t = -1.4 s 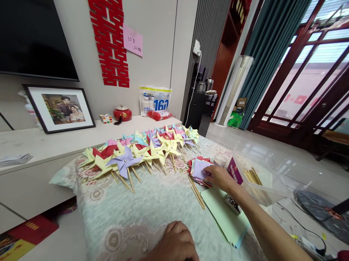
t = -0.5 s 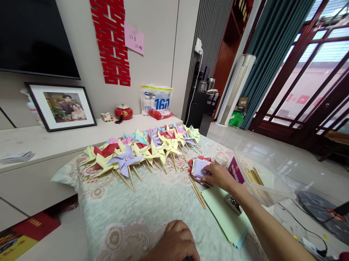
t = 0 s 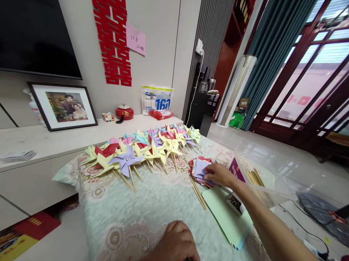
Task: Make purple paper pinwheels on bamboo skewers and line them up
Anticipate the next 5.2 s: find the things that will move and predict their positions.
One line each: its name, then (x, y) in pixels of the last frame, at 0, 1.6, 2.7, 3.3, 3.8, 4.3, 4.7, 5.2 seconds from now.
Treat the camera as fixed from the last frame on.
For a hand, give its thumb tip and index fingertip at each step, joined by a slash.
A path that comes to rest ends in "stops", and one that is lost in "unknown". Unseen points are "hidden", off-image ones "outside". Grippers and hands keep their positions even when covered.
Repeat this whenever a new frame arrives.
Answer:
purple paper square: (202, 170) (176, 203) (182, 227) (177, 214) (177, 215) (176, 216) stops
left hand: outside (173, 198)/(169, 197) (165, 237)/(175, 238) (167, 225)/(172, 220) (166, 215)/(167, 209) (165, 217)/(168, 215) (173, 240)/(178, 226) (175, 248)/(180, 229)
right hand: (206, 176)/(203, 172) (186, 203)/(185, 200) outside/(208, 260) (189, 225)/(180, 206) (188, 217)/(183, 200) (187, 219)/(179, 218) (187, 224)/(176, 222) (189, 229)/(181, 231)

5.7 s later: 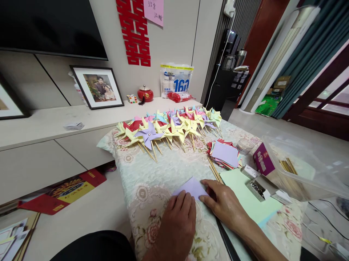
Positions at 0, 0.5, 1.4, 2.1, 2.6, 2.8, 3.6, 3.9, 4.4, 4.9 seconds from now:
purple paper square: (192, 188) (200, 175) (206, 195) (202, 192) (204, 184) (204, 184) (205, 184) (205, 183) (204, 181) (203, 180)
left hand: (190, 210)/(195, 199) (196, 201)/(195, 196) (206, 196)/(203, 196) (203, 187)/(197, 191) (210, 196)/(205, 186) (206, 190)/(204, 187) (207, 191)/(204, 191) (206, 191)/(204, 186) (202, 187)/(198, 180) (204, 187)/(199, 191)
right hand: (203, 195)/(200, 183) (207, 185)/(205, 180) (208, 187)/(213, 195) (210, 195)/(203, 191) (211, 189)/(210, 195) (210, 189)/(210, 195) (209, 187)/(214, 199) stops

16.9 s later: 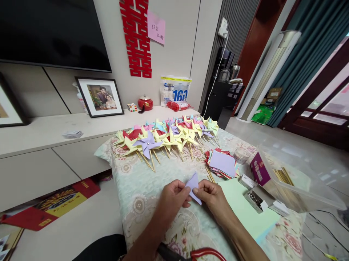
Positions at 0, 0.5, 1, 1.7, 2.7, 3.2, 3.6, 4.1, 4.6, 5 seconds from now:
purple paper square: (194, 187) (195, 186) (194, 186) (195, 188) (195, 188) (194, 187) (195, 189) (193, 190) (191, 190) (193, 201)
left hand: (193, 189)/(189, 190) (194, 188)/(190, 192) (193, 187)/(189, 192) (196, 190)/(195, 189) (201, 196)/(201, 180) (198, 192)/(196, 183) (195, 189)/(197, 185) (195, 187)/(196, 186) (192, 190)/(193, 189) (192, 199)/(192, 199)
right hand: (191, 187)/(198, 195) (193, 187)/(199, 196) (201, 181)/(199, 181) (197, 184)/(196, 182) (202, 181)/(198, 174) (200, 187)/(193, 182) (200, 185)/(196, 185) (200, 185)/(200, 186) (206, 181)/(199, 179) (198, 196)/(196, 188)

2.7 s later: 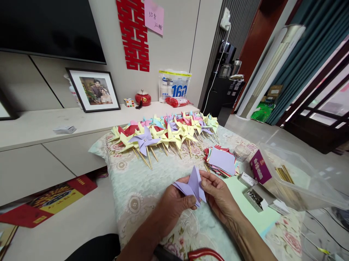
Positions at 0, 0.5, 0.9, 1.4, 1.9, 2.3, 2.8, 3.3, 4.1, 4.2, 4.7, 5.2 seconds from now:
purple paper square: (193, 187) (192, 186) (193, 188) (191, 189) (189, 190) (191, 201) (198, 174) (193, 172) (182, 175) (183, 176) (186, 177) (189, 179)
left hand: (199, 197)/(200, 179) (196, 192)/(195, 182) (194, 189)/(195, 184) (193, 187)/(194, 185) (190, 189)/(191, 188) (190, 199)/(190, 199) (182, 170)/(190, 171) (198, 181)/(198, 169) (186, 174)/(184, 171) (187, 174)/(185, 172) (190, 180)/(188, 179) unknown
right hand: (201, 180)/(197, 173) (199, 187)/(191, 181) (199, 185)/(195, 184) (199, 184)/(198, 185) (205, 180)/(197, 178) (196, 196)/(194, 188) (204, 178)/(204, 175) (198, 183)/(196, 176) (199, 192)/(188, 191) (197, 192)/(188, 192) (196, 195)/(192, 197) (199, 192)/(199, 199)

